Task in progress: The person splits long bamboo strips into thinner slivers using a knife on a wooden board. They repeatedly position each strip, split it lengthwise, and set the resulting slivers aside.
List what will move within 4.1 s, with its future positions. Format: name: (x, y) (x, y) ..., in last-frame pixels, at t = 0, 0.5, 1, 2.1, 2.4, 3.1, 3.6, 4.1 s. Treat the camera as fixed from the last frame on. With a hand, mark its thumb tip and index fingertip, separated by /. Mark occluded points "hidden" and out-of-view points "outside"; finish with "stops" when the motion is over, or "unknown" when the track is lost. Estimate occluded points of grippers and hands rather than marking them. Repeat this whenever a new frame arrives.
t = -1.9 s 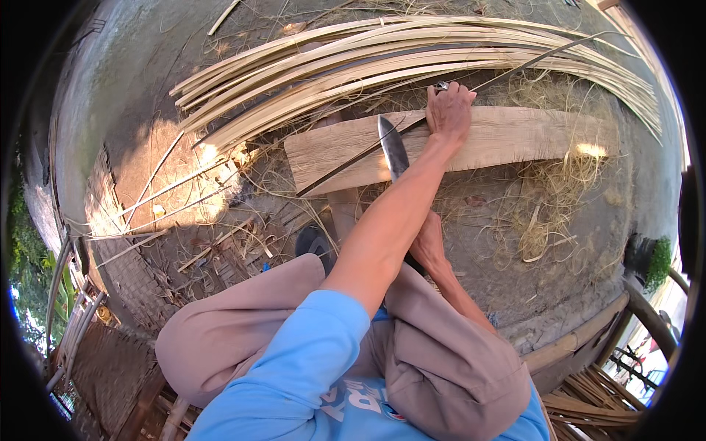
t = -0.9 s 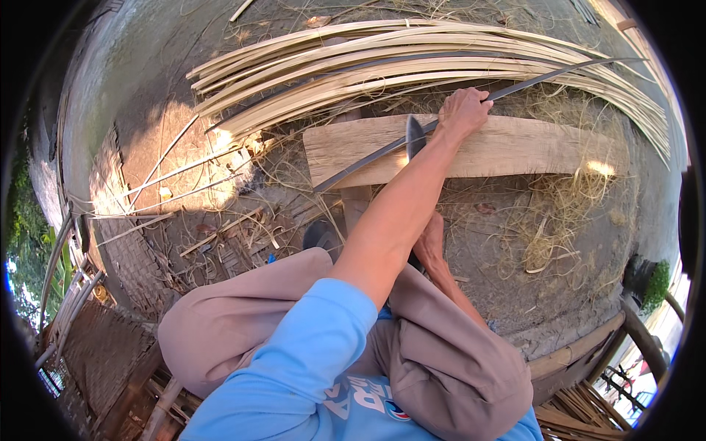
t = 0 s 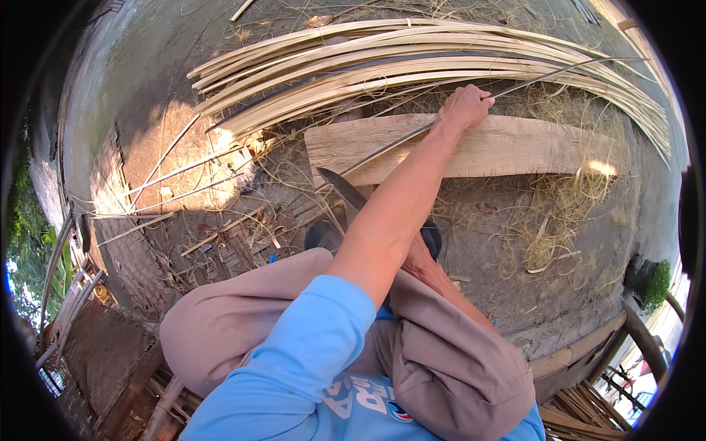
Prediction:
knife with black handle: (351, 195) (358, 191) (513, 147) (460, 151) (541, 144) (433, 164) (493, 141) (439, 159)
long bamboo strip with one dark side: (485, 100) (429, 131) (485, 107) (469, 143) (438, 160) (464, 130) (431, 153) (466, 132)
left hand: (492, 101)/(488, 96) (495, 116)/(485, 91) (352, 178)/(364, 154) (316, 221)/(299, 237) (255, 255)/(243, 270) (338, 196)/(326, 204) (279, 243)/(269, 241) (355, 197)/(347, 206)
right hand: (383, 234)/(385, 223) (399, 239)/(402, 233) (506, 183)/(514, 182) (462, 189)/(473, 204) (543, 163)/(539, 187) (435, 209)/(453, 216) (502, 174)/(509, 193) (449, 191)/(461, 205)

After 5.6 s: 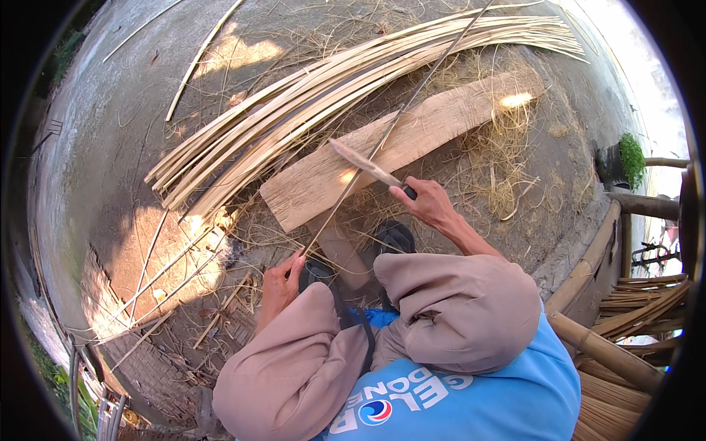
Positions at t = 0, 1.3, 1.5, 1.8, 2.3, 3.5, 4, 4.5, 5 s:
knife with black handle: (373, 170) (434, 113) (460, 102) (438, 116) (404, 133) (338, 237) (406, 138) (403, 142) (343, 213)
long bamboo strip with one dark side: (375, 151) (363, 166) (350, 174) (354, 185) (348, 187) (341, 182) (346, 190) (346, 193) (342, 182)
left hand: (300, 266)/(297, 259) (279, 301)/(279, 292) (282, 285)/(285, 284) (304, 249)/(306, 268) (290, 260)/(286, 271) (275, 270)/(265, 295) (244, 318)/(243, 341) (236, 333)/(237, 350) (290, 246)/(290, 269)
right hand: (390, 194)/(410, 199) (446, 134)/(456, 152) (461, 116)/(472, 137) (442, 132)/(457, 149) (407, 165)/(424, 178) (376, 223)/(396, 217) (411, 167)/(429, 176) (416, 173)/(432, 179) (371, 231)/(385, 227)

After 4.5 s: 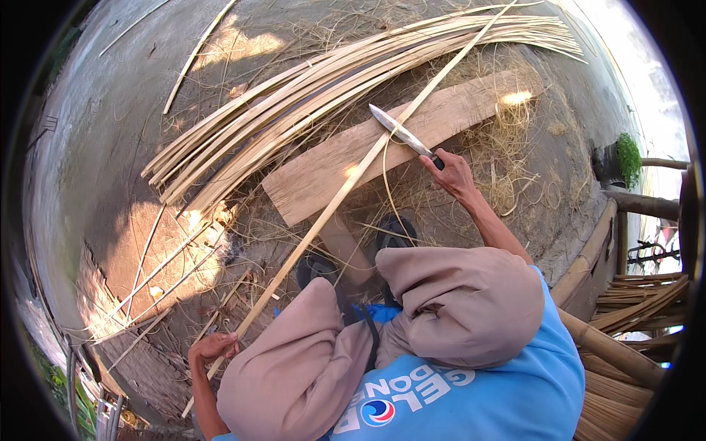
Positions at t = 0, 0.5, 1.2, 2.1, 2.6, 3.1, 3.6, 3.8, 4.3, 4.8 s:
knife with black handle: (405, 136) (345, 207) (466, 110) (436, 115) (446, 121) (368, 169) (389, 155) (484, 113) (442, 130) (464, 129)
left hand: (236, 331)/(237, 349) (291, 241)/(291, 264) (250, 306)/(254, 318) (266, 272)/(259, 296) (254, 279)/(252, 298) (284, 250)/(279, 265) (255, 291)/(252, 301) (272, 280)/(264, 277) (278, 277)/(270, 262) (290, 254)/(290, 243)
right hand: (419, 167)/(434, 173) (375, 225)/(387, 221) (467, 126)/(478, 146) (433, 149)/(446, 164) (448, 135)/(455, 157) (393, 186)/(412, 193) (422, 157)/(436, 169) (480, 122)/(480, 146) (441, 142)/(449, 166) (453, 145)/(458, 167)

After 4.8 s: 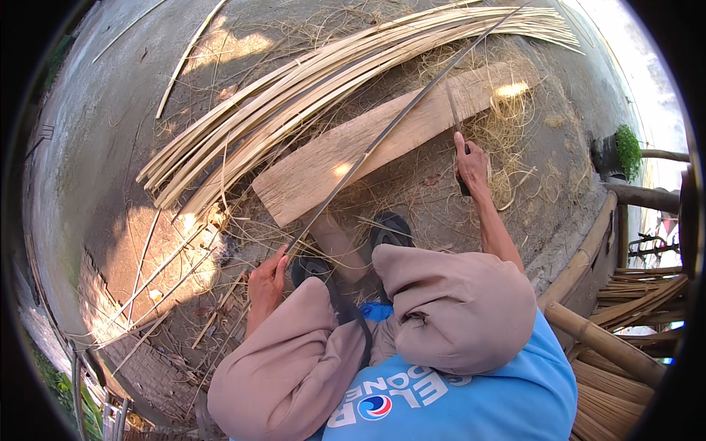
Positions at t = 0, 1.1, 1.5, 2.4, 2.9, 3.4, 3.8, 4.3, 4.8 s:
knife with black handle: (457, 125) (356, 159) (392, 138) (403, 129) (465, 114) (343, 193) (383, 148) (340, 197) (364, 181)
long bamboo strip with one dark side: (343, 182) (336, 189) (340, 180) (335, 182) (330, 191) (336, 176) (337, 183) stops
left hand: (284, 254)/(284, 242) (268, 273)/(262, 279) (267, 275)/(261, 286) (270, 267)/(268, 254) (223, 324)/(216, 305) (273, 254)/(270, 240) (247, 281)/(244, 268) (288, 252)/(278, 265) (262, 281)/(255, 290)
right hand: (445, 141)/(451, 164) (375, 184)/(392, 193) (410, 158)/(427, 175) (418, 157)/(429, 173) (463, 125)/(472, 149) (382, 196)/(397, 202) (412, 155)/(426, 173) (369, 210)/(383, 212) (393, 186)/(412, 195)

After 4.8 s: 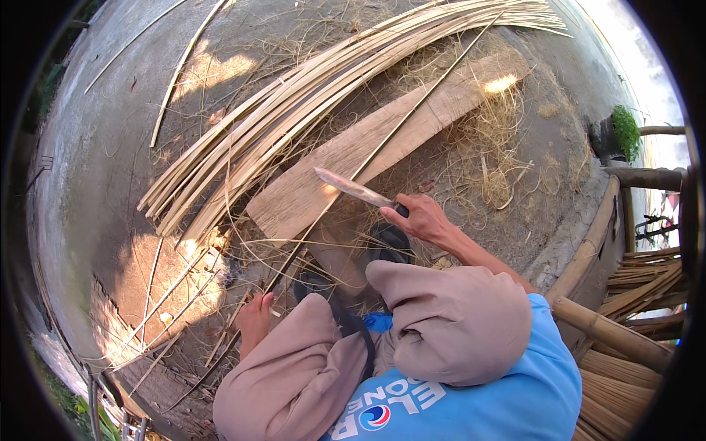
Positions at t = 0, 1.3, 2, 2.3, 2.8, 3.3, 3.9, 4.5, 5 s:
knife with black handle: (361, 193) (371, 158) (397, 162) (407, 132) (356, 194) (411, 128) (466, 121) (425, 131) (423, 131)
long bamboo strip with one dark side: (334, 200) (336, 195) (335, 203) (337, 203) (335, 201) (328, 206) (327, 211) (306, 231) (306, 231)
thin curled bamboo shaving: (227, 198) (227, 198) (227, 198) (227, 198) (227, 198) (227, 198) (227, 198) (227, 198) (251, 246)
left hand: (267, 298)/(262, 307) (265, 283)/(263, 271) (240, 321)/(238, 308) (258, 300)/(255, 299) (267, 292)/(263, 295) (243, 330)/(243, 335) (232, 344)/(234, 348) (262, 255)/(250, 223) (270, 243)/(261, 229)
right hand: (389, 196)/(410, 203) (401, 175)/(416, 187) (429, 155)/(444, 166) (425, 153)/(436, 172) (386, 197)/(406, 199) (408, 164)/(425, 172) (458, 130)/(464, 153) (428, 142)/(444, 163) (425, 144)/(437, 165)

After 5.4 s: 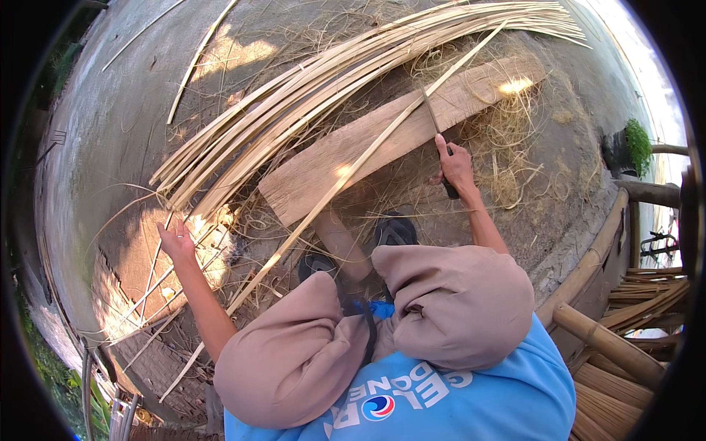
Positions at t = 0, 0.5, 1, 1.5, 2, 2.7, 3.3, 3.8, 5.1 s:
knife with black handle: (436, 130) (367, 178) (434, 124) (427, 123) (430, 124) (370, 162) (375, 156) (371, 161) (491, 130)
long bamboo strip with one dark side: (335, 189) (342, 189) (333, 194) (328, 205) (331, 199) (326, 198) (318, 206) (334, 205) (333, 190)
left hand: (169, 216)/(171, 220) (292, 235)/(286, 259) (262, 261)/(258, 283) (254, 276)/(253, 288) (277, 248)/(268, 271) (268, 250)/(258, 271) (264, 256)/(254, 277) (300, 246)/(296, 261) (277, 258)/(274, 255)
right hand: (434, 137)/(442, 163) (390, 194)/(408, 200) (422, 160)/(439, 172) (432, 139)/(442, 160) (431, 155)/(445, 168) (386, 183)/(402, 190) (406, 168)/(425, 175) (392, 181)/(409, 191) (489, 125)/(477, 140)

